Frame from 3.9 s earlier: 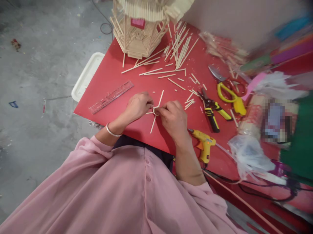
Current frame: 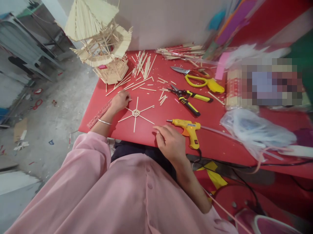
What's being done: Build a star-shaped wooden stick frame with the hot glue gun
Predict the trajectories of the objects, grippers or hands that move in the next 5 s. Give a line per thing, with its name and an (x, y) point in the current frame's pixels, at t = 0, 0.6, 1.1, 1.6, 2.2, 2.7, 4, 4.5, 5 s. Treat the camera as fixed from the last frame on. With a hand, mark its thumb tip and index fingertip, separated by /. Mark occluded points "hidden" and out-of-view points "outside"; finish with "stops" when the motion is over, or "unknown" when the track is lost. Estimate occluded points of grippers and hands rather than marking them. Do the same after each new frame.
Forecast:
yellow hot glue gun: (189, 129) (189, 129) (189, 129) (189, 129) (189, 129) (190, 126) (148, 105) stops
short wooden stick piece: hidden hidden (150, 92) (135, 112) hidden hidden hidden hidden hidden
left hand: (130, 100)/(129, 100) (131, 100)/(131, 99) (128, 116)/(128, 118) (123, 108)/(123, 112) (132, 122)/(133, 125) (123, 115)/(122, 116) (124, 114)/(126, 114) stops
right hand: (160, 131)/(153, 128) (152, 98)/(151, 97) (149, 95)/(150, 94) (135, 111)/(137, 114) (145, 127)/(140, 120) (189, 137)/(194, 133) (148, 112)/(153, 108) stops

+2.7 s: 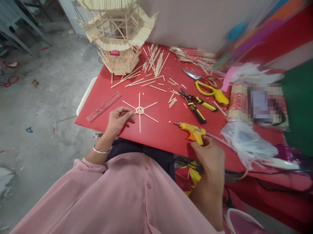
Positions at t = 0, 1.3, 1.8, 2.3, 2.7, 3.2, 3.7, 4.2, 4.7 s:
yellow hot glue gun: (195, 132) (159, 106) (159, 106) (159, 106) (159, 106) (159, 106) (200, 128) (190, 133) (190, 133)
left hand: (133, 113)/(130, 114) (131, 112)/(133, 111) (131, 112)/(134, 111) (131, 112)/(133, 111) (132, 112)/(133, 111) (133, 112)/(133, 112) (132, 111)/(132, 110) (139, 115)/(137, 115) (139, 116)/(136, 117)
right hand: (193, 143)/(197, 139) (158, 113)/(163, 109) (158, 113)/(163, 109) (158, 114)/(162, 110) (159, 114)/(163, 109) (158, 114)/(162, 109) (181, 132)/(198, 138) (191, 132)/(200, 133) (140, 117)/(140, 120)

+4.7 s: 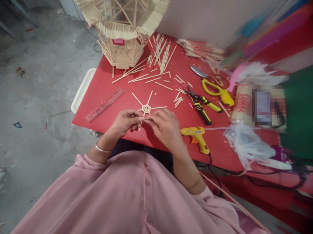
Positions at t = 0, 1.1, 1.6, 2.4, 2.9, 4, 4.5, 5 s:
short wooden stick piece: (144, 120) (143, 117) (143, 117) (147, 114) (150, 113) (145, 116) (147, 109) (145, 109)
left hand: (147, 118)/(142, 118) (145, 115)/(141, 115) (145, 116)/(141, 116) (142, 111)/(140, 113) (141, 114)/(143, 117) (147, 115)/(143, 118) (143, 111)/(142, 112) (136, 112)/(138, 110)
right hand: (146, 119)/(146, 120) (144, 117)/(143, 119) (145, 117)/(144, 118) (147, 112)/(146, 114) (149, 112)/(149, 114) (148, 116)/(145, 116) (147, 110)/(146, 111) (145, 107)/(147, 109)

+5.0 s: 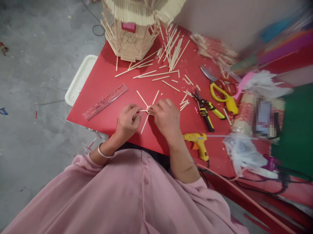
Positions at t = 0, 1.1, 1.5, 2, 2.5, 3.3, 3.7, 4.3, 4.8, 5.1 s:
star-shaped wooden stick frame: (150, 110) (150, 111) (148, 108) (159, 107) (180, 116) (175, 118) (178, 122) (177, 124) (176, 125) (172, 125)
left hand: (140, 113)/(142, 110) (140, 113)/(143, 108) (141, 107)/(140, 110) (143, 106)/(146, 104) (164, 116)/(166, 115) (163, 122)/(165, 119) (169, 127)/(159, 120) (171, 131)/(160, 126) (170, 131)/(158, 127) (166, 129)/(157, 125)
right hand: (150, 108)/(151, 110) (154, 109)/(153, 110) (154, 109)/(152, 110) (170, 117)/(164, 115) (179, 126)/(174, 119) (174, 127)/(170, 121) (178, 131)/(173, 124) (176, 130)/(168, 123) (175, 129)/(167, 121) (172, 127)/(165, 122)

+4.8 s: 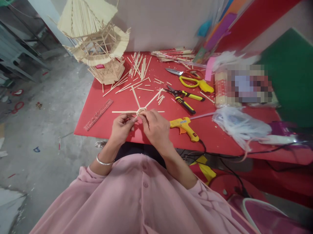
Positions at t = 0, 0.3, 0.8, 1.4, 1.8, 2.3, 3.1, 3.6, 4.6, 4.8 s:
star-shaped wooden stick frame: (142, 112) (142, 114) (143, 114) (143, 114) (144, 116) (134, 111) (139, 113) (141, 105) (139, 87) (140, 88)
left hand: (139, 118)/(134, 119) (139, 119)/(135, 119) (141, 120)/(137, 117) (140, 121)/(137, 118) (140, 124)/(139, 119) (135, 120)/(132, 118) (134, 118)/(133, 118) (142, 105)/(140, 112) (140, 89)/(140, 97) (139, 90)/(140, 97)
right hand: (140, 115)/(139, 113) (141, 115)/(140, 115) (143, 116)/(142, 115) (142, 118)/(139, 115) (144, 121)/(141, 116) (148, 125)/(148, 123) (149, 115)/(146, 117) (178, 97)/(175, 97) (182, 79)/(184, 72) (187, 80)/(187, 70)

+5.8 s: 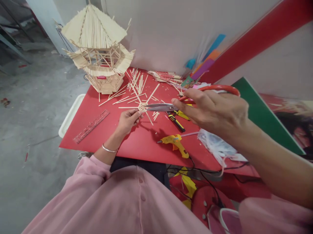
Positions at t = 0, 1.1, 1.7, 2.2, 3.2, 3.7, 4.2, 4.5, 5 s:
star-shaped wooden stick frame: (143, 107) (145, 108) (146, 109) (146, 110) (146, 110) (133, 100) (142, 105) (143, 107) (143, 108)
scissors with yellow and red handles: hidden (184, 109) (184, 110) (183, 110) (181, 112) (180, 112) (148, 114) stops
left hand: (145, 110)/(142, 115) (146, 112)/(143, 118) (148, 114)/(144, 116) (148, 115)/(145, 117) (148, 116)/(144, 117) (137, 105)/(134, 108) (143, 110)/(139, 111) (144, 111)/(141, 113) (145, 112)/(142, 114)

